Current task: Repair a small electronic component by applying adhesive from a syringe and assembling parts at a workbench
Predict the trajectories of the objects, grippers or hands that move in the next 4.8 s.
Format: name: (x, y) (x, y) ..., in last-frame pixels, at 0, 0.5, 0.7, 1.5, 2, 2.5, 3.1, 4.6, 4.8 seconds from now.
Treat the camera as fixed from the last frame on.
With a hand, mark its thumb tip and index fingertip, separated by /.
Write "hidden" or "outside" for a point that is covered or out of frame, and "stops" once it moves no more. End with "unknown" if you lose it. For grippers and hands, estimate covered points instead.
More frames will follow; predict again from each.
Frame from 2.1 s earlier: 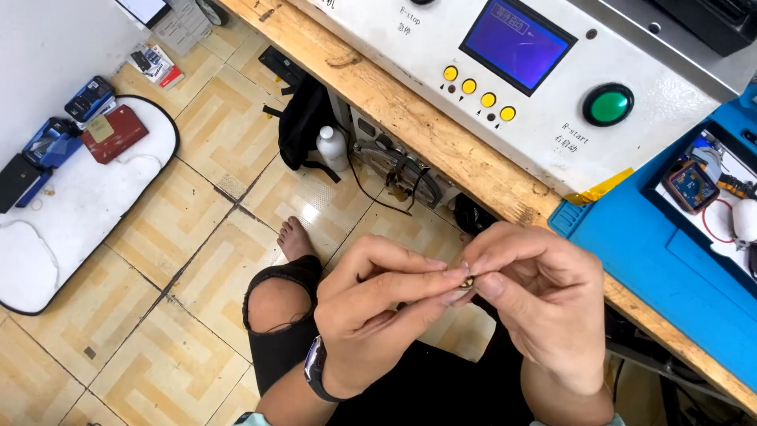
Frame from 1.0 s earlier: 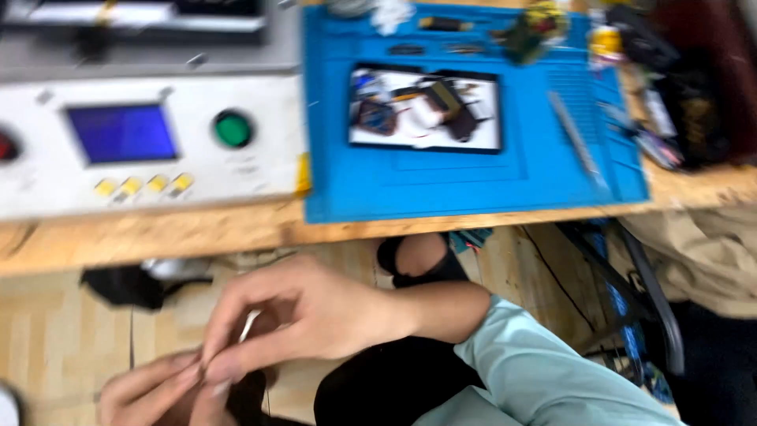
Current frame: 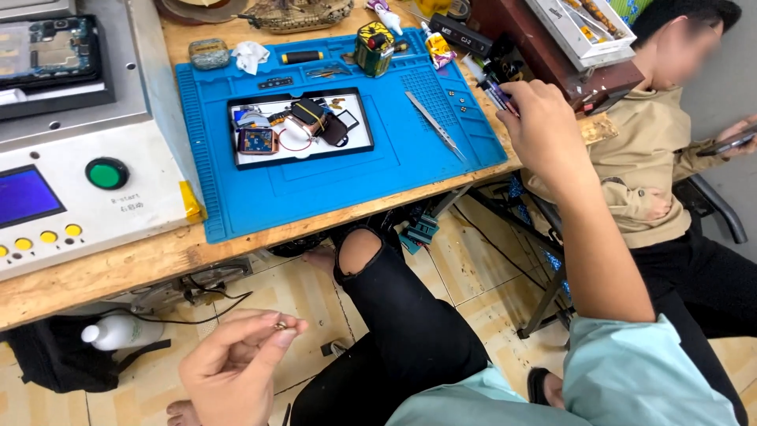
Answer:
small gold round component: (282, 323) (287, 346) (272, 375) (261, 382) (263, 379) (259, 363) (259, 375) hidden (264, 361)
black adhesive syringe with label: (498, 96) (375, 231) (345, 265) (327, 293) (335, 285) (433, 241) (334, 307) (494, 124) (420, 178)
left hand: (290, 328)/(278, 321) (297, 347)/(280, 340) (280, 380)/(267, 365) (272, 386)/(252, 374) (277, 381)/(254, 371) (273, 367)/(254, 359) (270, 378)/(254, 366) (277, 351)/(257, 336) (276, 364)/(261, 352)
right hand: (500, 114)/(504, 88) (367, 270)/(393, 151) (337, 304)/(371, 176) (327, 327)/(366, 213) (338, 313)/(376, 204) (459, 248)/(441, 220) (339, 331)/(389, 228) (490, 129)/(503, 106) (420, 256)/(405, 204)

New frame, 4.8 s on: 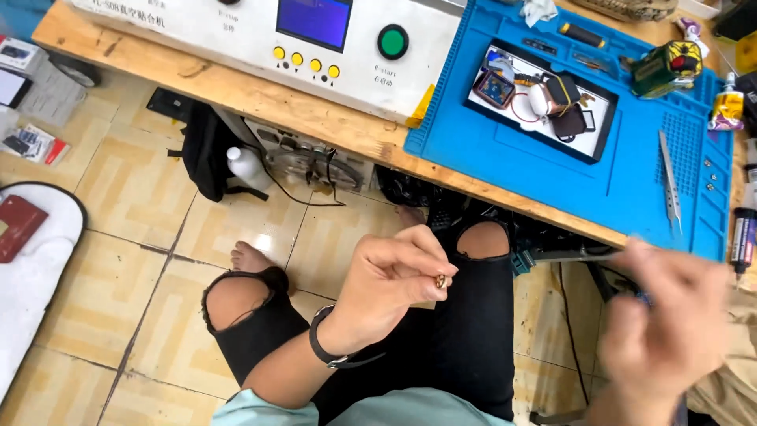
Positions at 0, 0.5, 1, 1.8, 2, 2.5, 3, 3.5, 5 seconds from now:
small gold round component: (440, 282) (433, 283) (439, 291) (439, 283) (439, 282) (440, 277) (437, 283) (435, 290) (426, 250)
left hand: (447, 291)/(444, 273) (440, 288)/(440, 270) (440, 305)/(436, 285) (441, 282)/(443, 268) (437, 282)/(442, 269) (437, 285)/(442, 271) (434, 291)/(425, 273) (431, 300)/(427, 286) (420, 258)/(426, 253)
right hand: (622, 300)/(630, 241) (460, 342)/(436, 281) (481, 346)/(453, 275) (471, 367)/(437, 277) (476, 363)/(437, 276) (485, 380)/(435, 285) (469, 366)/(427, 285) (487, 369)/(434, 303) (448, 326)/(430, 257)

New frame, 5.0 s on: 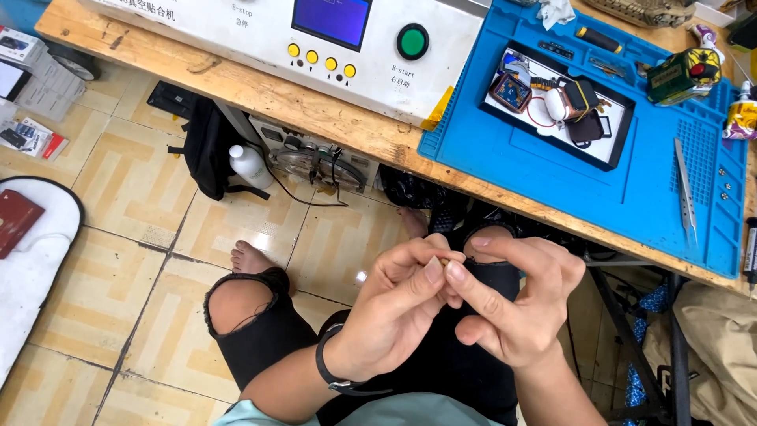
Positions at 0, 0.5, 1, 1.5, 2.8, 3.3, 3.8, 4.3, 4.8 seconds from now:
small gold round component: (445, 262) (430, 258) (431, 257) (419, 252) (464, 263) (456, 273) (476, 260) hidden hidden
left hand: (438, 270)/(446, 265) (426, 260)/(438, 263) (426, 262)/(434, 272) (416, 261)/(424, 266) (441, 267)/(460, 271) (439, 269)/(449, 279) (481, 282)/(458, 262) (481, 268)/(487, 272) (463, 256)/(467, 253)
right hand: (468, 341)/(447, 268) (453, 348)/(433, 264) (451, 336)/(437, 256) (441, 334)/(425, 255) (474, 258)/(459, 253) (464, 269)/(450, 264) (483, 257)/(464, 259) (604, 274)/(587, 236) outside

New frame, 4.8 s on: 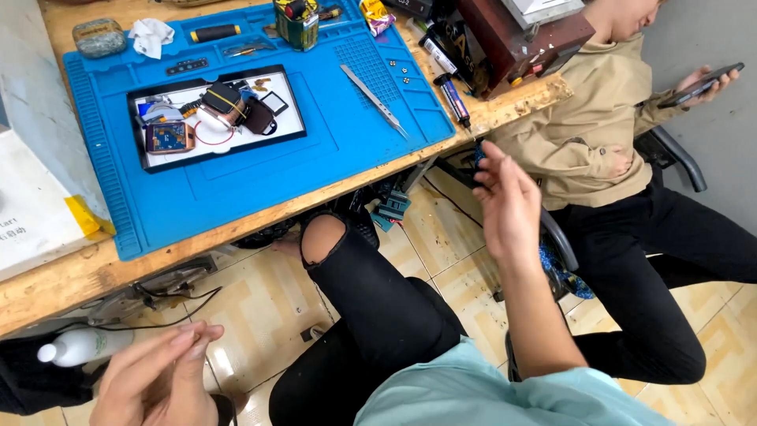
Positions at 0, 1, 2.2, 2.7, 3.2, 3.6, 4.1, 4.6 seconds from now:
small gold round component: hidden hidden (205, 425) outside outside (188, 420) (182, 418) (177, 416)
left hand: (197, 328)/(192, 327) (190, 327)/(182, 327) (219, 425)/(189, 418) outside (200, 425)/outside outside (192, 417)/outside (183, 425)/outside
right hand: (506, 161)/(487, 146) (503, 152)/(471, 135) (300, 409)/(254, 396) (260, 404)/(231, 403) (266, 396)/(234, 390) (253, 390)/(217, 382) outside/(219, 384) (282, 401)/(229, 377)

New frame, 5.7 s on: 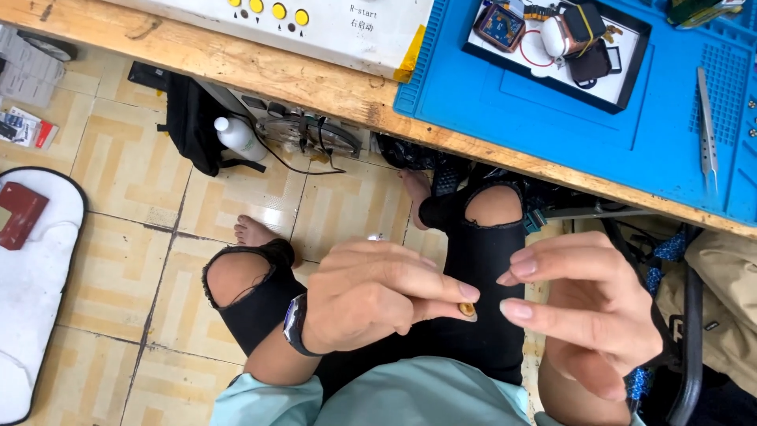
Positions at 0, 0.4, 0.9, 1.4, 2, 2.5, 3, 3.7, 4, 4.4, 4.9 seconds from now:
small gold round component: (467, 309) (468, 304) (469, 298) (470, 293) (452, 283) hidden hidden hidden (438, 261) (432, 266) (428, 262)
left hand: (467, 315)/(405, 319) (452, 304)/(410, 311) (457, 303)/(425, 297) (464, 292)/(456, 267) (451, 293)/(438, 247) (455, 284)/(437, 240) (443, 273)/(403, 245) (441, 268)/(393, 248) (441, 267)/(442, 249) (440, 271)/(440, 252) (436, 273)/(433, 249)
right hand: (620, 395)/(511, 309) (541, 382)/(465, 300) (514, 372)/(456, 293) (544, 357)/(478, 291) (504, 354)/(467, 282) (496, 366)/(457, 277) (485, 360)/(458, 269) (477, 358)/(448, 267) (486, 357)/(455, 265) (483, 360)/(444, 264) (481, 353)/(436, 258)

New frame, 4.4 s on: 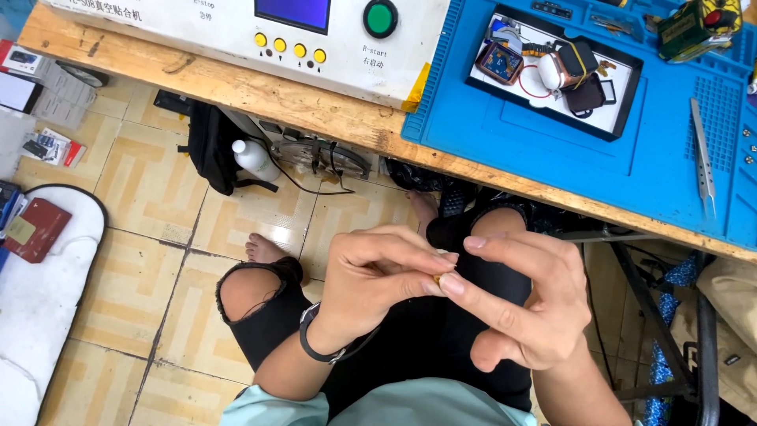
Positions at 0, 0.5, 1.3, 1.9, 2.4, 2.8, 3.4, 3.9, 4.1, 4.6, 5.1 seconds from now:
small gold round component: (436, 279) (432, 275) (455, 265) (467, 254) (456, 237) (448, 222) (416, 200) (377, 180) (369, 171) (392, 179) (396, 176)
green and yellow UV curing lamp: (698, 30) (698, 30) (698, 30) (698, 30) (698, 30) (698, 30) (753, 25) (390, 152) (281, 94) (254, 116) (190, 80)
left hand: (444, 285)/(443, 267) (440, 286)/(437, 263) (453, 265)/(452, 247) (414, 252)/(424, 233) (467, 266)/(485, 249) (445, 234)/(451, 210) (408, 206)/(420, 184) (372, 188)/(386, 173) (363, 182)/(374, 166) (388, 188)/(400, 172) (382, 183)/(406, 163)
right hand: (484, 369)/(448, 278) (481, 361)/(440, 272) (472, 272)/(479, 241) (476, 253)/(481, 219) (468, 252)/(478, 232) outside/(739, 124) (718, 10)/outside (559, 161)/(505, 108) (504, 157)/(473, 103) (504, 208)/(467, 162) (501, 184)/(481, 138)

